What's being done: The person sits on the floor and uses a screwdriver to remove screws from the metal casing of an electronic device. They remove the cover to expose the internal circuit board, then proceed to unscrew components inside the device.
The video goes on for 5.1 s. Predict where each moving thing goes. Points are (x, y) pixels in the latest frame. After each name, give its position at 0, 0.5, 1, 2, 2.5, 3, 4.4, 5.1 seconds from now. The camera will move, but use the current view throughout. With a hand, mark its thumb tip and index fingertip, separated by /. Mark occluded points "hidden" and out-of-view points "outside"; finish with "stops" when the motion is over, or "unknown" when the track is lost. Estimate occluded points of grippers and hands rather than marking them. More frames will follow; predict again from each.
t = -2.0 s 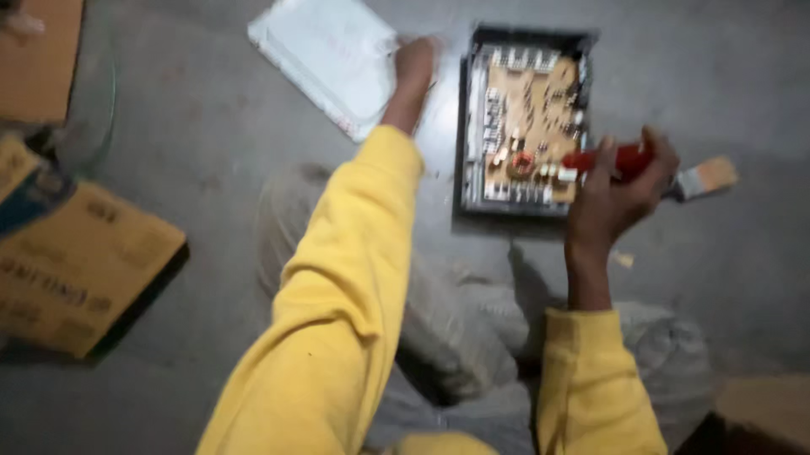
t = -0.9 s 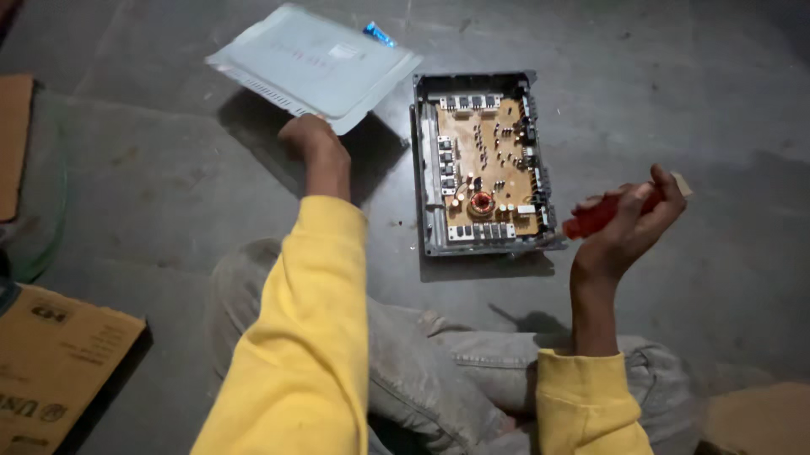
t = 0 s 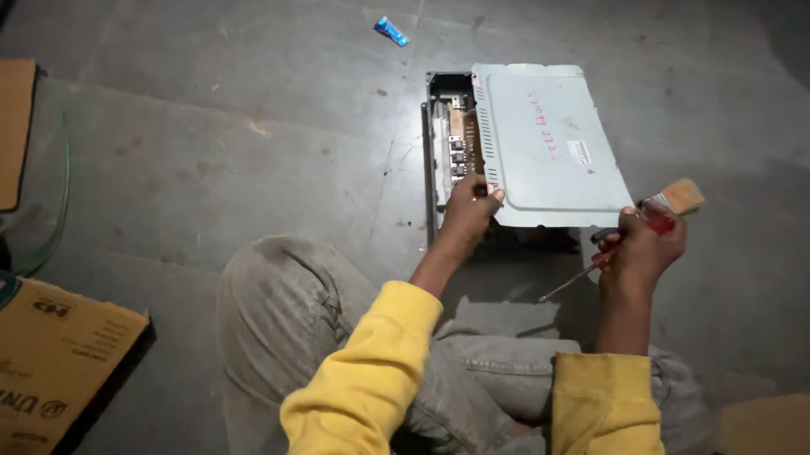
light grey metal cover: (551, 143) (518, 140) (506, 154) (503, 157) (498, 156) (506, 148) (518, 141) (523, 143)
red-handled screwdriver: (607, 257) (590, 249) (580, 263) (571, 265) (570, 270) (568, 273) (572, 270) (576, 271)
left hand: (501, 193)/(496, 187) (476, 190)/(472, 185) (459, 192)/(459, 199) (449, 196)/(451, 201) (445, 191)/(443, 196) (467, 183)/(460, 188) (490, 180)/(483, 180) (500, 180)/(490, 180)
right hand: (625, 213)/(646, 205) (600, 202)/(621, 190) (591, 214)/(610, 203) (574, 221)/(589, 212) (562, 229)/(571, 224) (561, 229)/(572, 227) (572, 234)/(589, 228) (578, 235)/(590, 227)

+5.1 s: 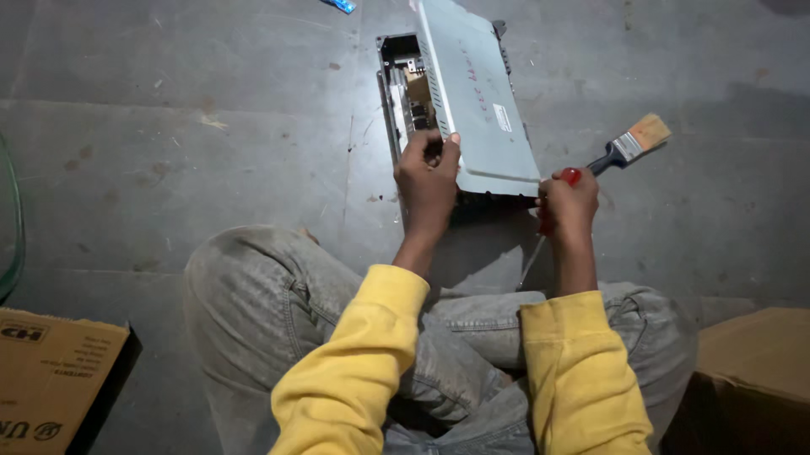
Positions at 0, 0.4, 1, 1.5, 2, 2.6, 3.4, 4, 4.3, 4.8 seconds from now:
light grey metal cover: (475, 96) (478, 100) (482, 98) (484, 97) (485, 97) (468, 107) (466, 116) (461, 120) (462, 123) (453, 127)
red-handled screwdriver: (548, 221) (546, 223) (547, 224) (547, 223) (544, 224) (543, 224) (550, 214) (550, 209) stops
left hand: (455, 138)/(446, 139) (453, 138)/(444, 140) (469, 135)/(454, 138) (479, 133)/(459, 137) (477, 136)/(459, 141) (428, 158)/(419, 165) (423, 171)/(411, 173) (419, 185)/(414, 179) (419, 182)/(404, 171) (418, 176)/(392, 174)

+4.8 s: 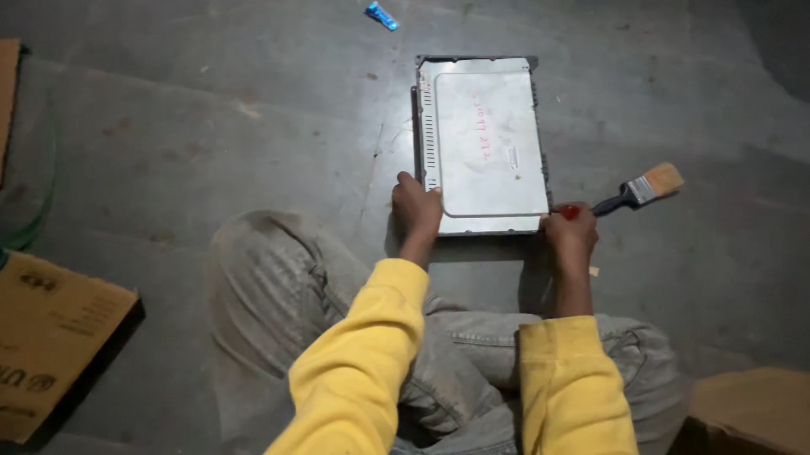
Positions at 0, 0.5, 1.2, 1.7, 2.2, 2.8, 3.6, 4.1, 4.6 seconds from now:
red-handled screwdriver: (563, 233) (562, 236) (668, 238) (668, 249) (665, 255) (639, 241) (667, 245) (675, 251) (663, 243)
small dark screw: hidden hidden hidden (573, 219) (569, 224) (557, 220) (569, 219) (574, 220) (561, 215)
left hand: (438, 188)/(413, 183) (370, 156)/(364, 149) (519, 193)/(524, 198) (562, 203)/(572, 215) (559, 212)/(573, 222) (550, 217)/(574, 223) (398, 202)/(393, 193) (424, 186)/(426, 180) (546, 204)/(552, 210)
right hand: (546, 216)/(562, 211) (546, 214)/(558, 210) (777, 223)/(747, 232) (775, 259)/(722, 255) (754, 261)/(709, 275) (733, 259)/(680, 249) (778, 246)/(734, 256) (791, 252)/(745, 266) (776, 236)/(726, 252)

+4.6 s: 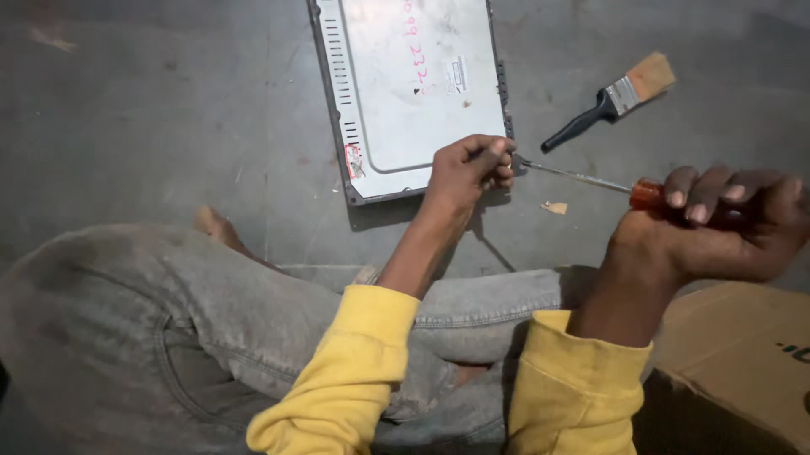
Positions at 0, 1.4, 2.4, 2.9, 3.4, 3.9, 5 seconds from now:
red-handled screwdriver: (652, 196) (679, 199) (652, 156) (637, 169) (603, 143) (582, 144) (565, 123)
small dark screw: (523, 162) (549, 172) (533, 159) (524, 159) (515, 159) (511, 162) (508, 157)
left hand: (504, 143)/(513, 148) (525, 171)/(529, 166) (494, 164)/(520, 133) (483, 175)/(515, 144) (489, 169)/(507, 133) stops
right hand: (807, 190)/(733, 211) outside (711, 101)/(726, 119) (679, 114)/(695, 125) (644, 88)/(659, 102) (614, 90)/(632, 103) (555, 108)/(630, 29)

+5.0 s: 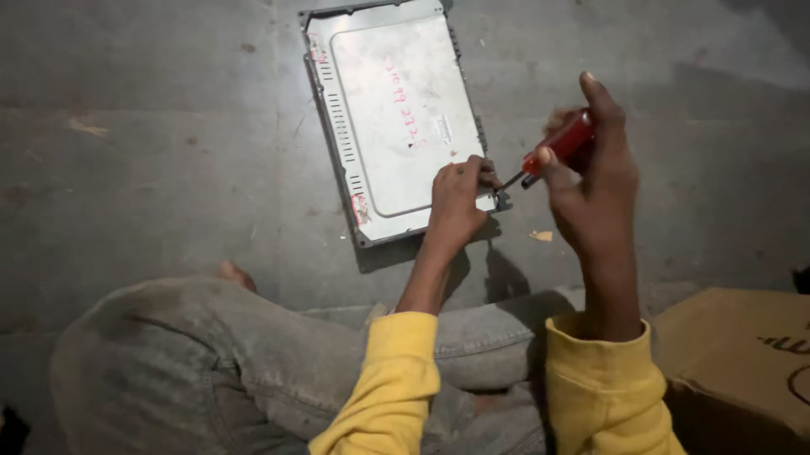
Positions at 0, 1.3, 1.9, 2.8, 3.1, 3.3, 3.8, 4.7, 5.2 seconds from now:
red-handled screwdriver: (542, 158) (553, 173) (553, 170) (544, 167) (545, 165) (540, 163) (572, 161) (568, 165) (568, 173)
left hand: (477, 202)/(488, 172) (476, 197)/(488, 169) (478, 198)/(489, 169) (467, 190)/(482, 157) (469, 189)/(483, 158) (472, 190)/(484, 162) (512, 188)/(497, 150) (555, 161)/(548, 166) (567, 182)/(553, 167)
right hand: (532, 147)/(579, 86) (554, 168)/(600, 111) (554, 157)/(616, 110) (534, 155)/(592, 93) (536, 152)/(599, 98) (534, 155)/(590, 103) (576, 148)/(631, 105) (559, 156)/(606, 125) (563, 170)/(564, 161)

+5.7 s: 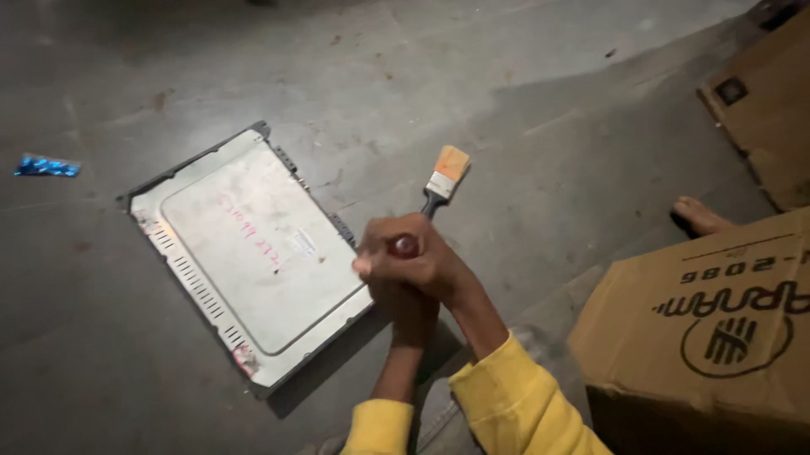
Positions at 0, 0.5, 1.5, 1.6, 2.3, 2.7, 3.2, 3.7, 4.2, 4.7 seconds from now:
red-handled screwdriver: (404, 249) (386, 230) (393, 235) (387, 234) (424, 259) (388, 263) (377, 228) (331, 241) (340, 227) (321, 206)
small dark screw: (276, 270) (276, 270) (276, 270) (276, 270) (276, 270) (272, 264) (266, 247) (259, 230) (244, 229) (216, 208)
left hand: (417, 247)/(407, 247) (396, 237)/(380, 230) (400, 240)/(411, 240) (391, 242)/(403, 242) (410, 255)/(403, 222) (280, 270)/(266, 262) (291, 234)/(295, 234) (240, 224)/(264, 232) (239, 219)/(262, 222) (236, 217)/(238, 202)
right hand: (360, 264)/(387, 266) (353, 229)/(378, 247) (352, 254)/(364, 259) (349, 246)/(357, 252) (394, 220)/(405, 237) (365, 221)/(383, 245) (415, 188)/(427, 197) (361, 214)/(379, 217) (362, 219)/(393, 199) (321, 202)/(377, 169)

